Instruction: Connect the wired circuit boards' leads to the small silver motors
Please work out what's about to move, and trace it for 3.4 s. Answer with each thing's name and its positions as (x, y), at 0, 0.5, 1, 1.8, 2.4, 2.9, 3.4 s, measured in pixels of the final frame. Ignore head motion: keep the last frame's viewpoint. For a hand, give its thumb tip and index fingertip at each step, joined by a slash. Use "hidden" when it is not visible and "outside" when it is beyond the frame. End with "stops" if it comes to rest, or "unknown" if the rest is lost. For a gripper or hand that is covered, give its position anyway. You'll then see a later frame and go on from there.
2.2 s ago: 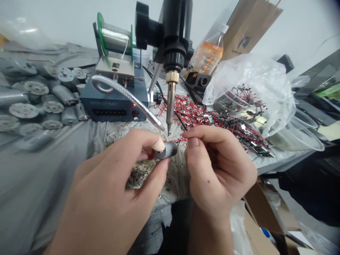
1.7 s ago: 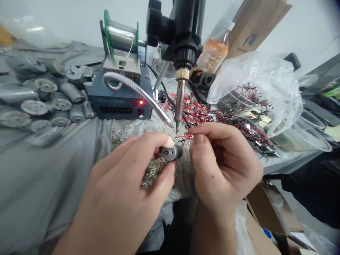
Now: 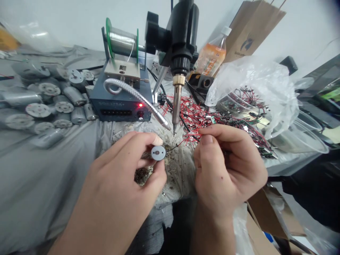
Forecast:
small silver motor: (157, 152) (157, 152) (152, 151) (161, 146) (158, 148) stops
short red wire lead: (194, 135) (195, 135) (192, 136) (188, 138) stops
left hand: (155, 159)/(161, 149) (151, 159)/(159, 145) (152, 158)/(157, 146) (157, 152)/(161, 137) unknown
right hand: (208, 135)/(203, 134) (207, 136)/(200, 133) (204, 138)/(198, 134) (200, 139)/(195, 134) (199, 140)/(196, 135) (202, 139)/(194, 135) (202, 140)/(194, 133)

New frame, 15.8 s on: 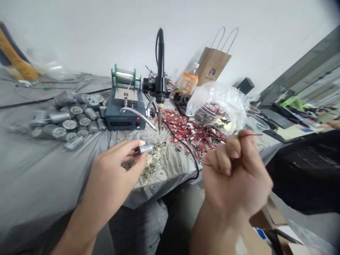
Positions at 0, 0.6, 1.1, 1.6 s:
short red wire lead: (252, 135) (275, 144) (280, 155) hidden
right hand: (240, 134)/(241, 135) (265, 141)/(263, 141) (247, 154)/(270, 144) (206, 134)/(207, 135)

